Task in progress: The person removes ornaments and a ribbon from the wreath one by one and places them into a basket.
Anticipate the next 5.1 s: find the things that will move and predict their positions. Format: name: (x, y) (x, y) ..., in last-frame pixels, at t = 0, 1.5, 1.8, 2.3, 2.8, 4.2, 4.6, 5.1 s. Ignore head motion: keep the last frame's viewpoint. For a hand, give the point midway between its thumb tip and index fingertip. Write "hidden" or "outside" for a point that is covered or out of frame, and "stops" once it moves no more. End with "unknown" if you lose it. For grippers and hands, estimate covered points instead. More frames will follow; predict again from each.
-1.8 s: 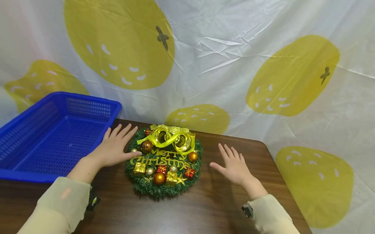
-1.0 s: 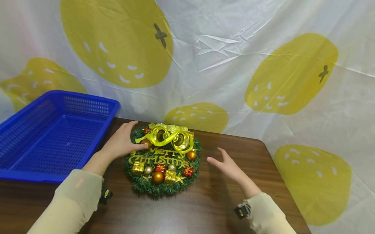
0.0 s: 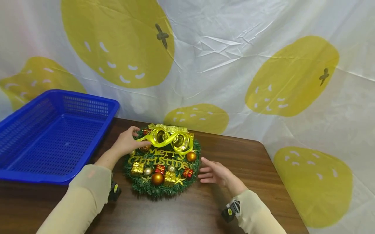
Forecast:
shiny bronze ball ornament: (145, 146) (145, 143) (144, 141) (142, 138) (142, 134) (134, 121) (126, 117) (109, 116)
left hand: (150, 134) (151, 143) (150, 141) (148, 137) (148, 134) (142, 121) (135, 117) (119, 114)
right hand: (204, 157) (196, 165) stops

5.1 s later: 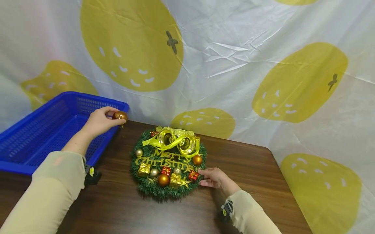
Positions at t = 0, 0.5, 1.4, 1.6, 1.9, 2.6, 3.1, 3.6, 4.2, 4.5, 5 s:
shiny bronze ball ornament: (121, 117) (109, 115) (93, 125) (92, 128) (92, 133) (80, 151) stops
left hand: (129, 116) (117, 115) (103, 124) (102, 128) (102, 132) (104, 131) (123, 123) (144, 125) (148, 134) (145, 139) (147, 148)

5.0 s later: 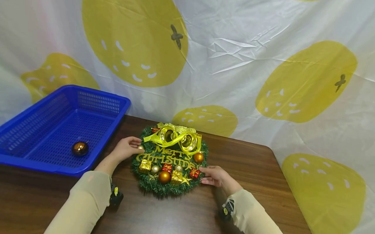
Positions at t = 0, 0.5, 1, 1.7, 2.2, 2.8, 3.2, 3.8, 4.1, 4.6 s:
small gold ball ornament: (141, 149) (139, 149) (141, 142) (141, 136) (141, 133) (137, 126) (132, 122) (124, 115) (119, 114) (105, 109)
left hand: (148, 144) (147, 147) (149, 140) (149, 134) (149, 131) (145, 125) (141, 120) (133, 114) (129, 112) (117, 108)

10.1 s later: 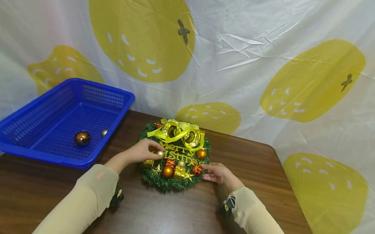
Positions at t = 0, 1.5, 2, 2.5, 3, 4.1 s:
small gold ball ornament: (160, 154) (155, 141) (152, 134) (146, 123) (135, 113) (101, 100)
left hand: (167, 152) (163, 140) (160, 133) (155, 122) (146, 112) (116, 99)

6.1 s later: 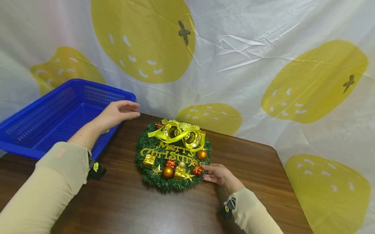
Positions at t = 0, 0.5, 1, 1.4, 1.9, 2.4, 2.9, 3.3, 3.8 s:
matte orange ball ornament: (168, 172) (168, 172) (168, 172) (168, 172) (168, 172) (168, 173) (169, 162) (169, 154) (167, 148)
left hand: (145, 111) (166, 131) (171, 147) (174, 157) (173, 168) (173, 171) (175, 160) (175, 151) (173, 147)

